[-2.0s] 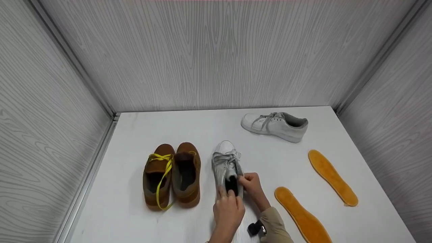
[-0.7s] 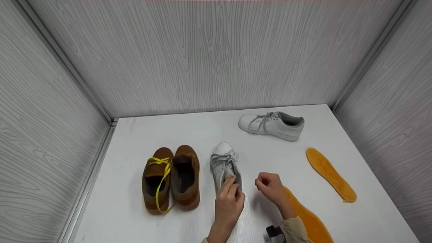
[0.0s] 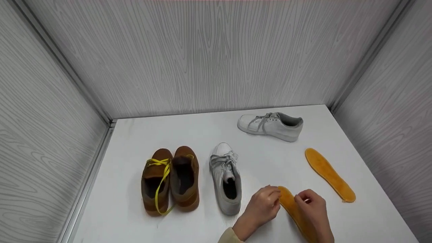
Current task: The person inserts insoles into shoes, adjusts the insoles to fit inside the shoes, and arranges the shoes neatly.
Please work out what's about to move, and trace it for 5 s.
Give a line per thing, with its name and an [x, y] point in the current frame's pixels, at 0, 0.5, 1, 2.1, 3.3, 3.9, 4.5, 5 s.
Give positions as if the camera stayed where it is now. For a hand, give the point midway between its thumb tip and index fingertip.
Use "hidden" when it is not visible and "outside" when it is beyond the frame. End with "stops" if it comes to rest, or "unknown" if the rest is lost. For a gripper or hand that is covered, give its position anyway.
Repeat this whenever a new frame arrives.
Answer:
orange insole: [300, 217] [301, 215] [300, 215] [300, 214] [280, 211] [269, 197] stops
left hand: [277, 194] [292, 200] [295, 206] [285, 205] [273, 208] [262, 201] [264, 200] [266, 198]
right hand: [293, 192] [293, 208] [295, 212] [292, 207] [271, 204] [271, 186] [262, 173] [260, 173]

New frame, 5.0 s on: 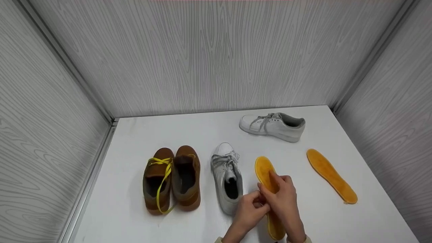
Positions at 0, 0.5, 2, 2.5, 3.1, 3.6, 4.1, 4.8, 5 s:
orange insole: [270, 196] [269, 197] [250, 219] [250, 220] [250, 219] [247, 217] [244, 215] [238, 211] [236, 209]
left hand: [267, 199] [243, 178] [223, 172] stops
right hand: [262, 174] [261, 169] [235, 199] [236, 200] [237, 200] [236, 198] [232, 195] [228, 189] [227, 185]

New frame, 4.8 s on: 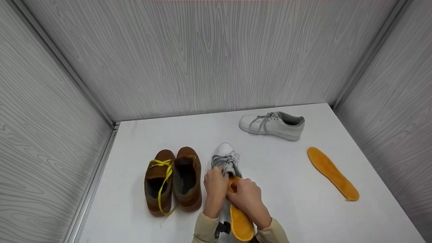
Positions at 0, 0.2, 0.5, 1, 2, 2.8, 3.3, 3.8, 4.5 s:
right hand: [228, 189] [227, 185] [227, 179] [226, 188] [226, 186] [227, 183] [226, 189] [227, 187] [225, 183]

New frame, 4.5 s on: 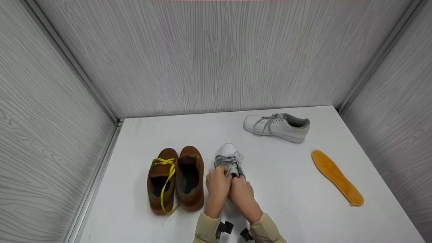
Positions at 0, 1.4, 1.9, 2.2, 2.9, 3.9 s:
right hand: [228, 183] [229, 188] [227, 186] [225, 186] [228, 190] [238, 173]

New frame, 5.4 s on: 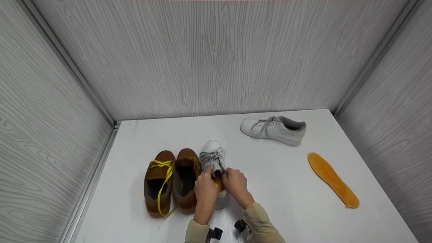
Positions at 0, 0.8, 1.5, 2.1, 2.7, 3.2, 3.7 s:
left hand: [209, 169] [209, 168] [211, 163] [238, 157] [245, 165] [246, 170] [252, 163]
right hand: [223, 173] [222, 172] [225, 166] [269, 142] [292, 130] [289, 131] [287, 133]

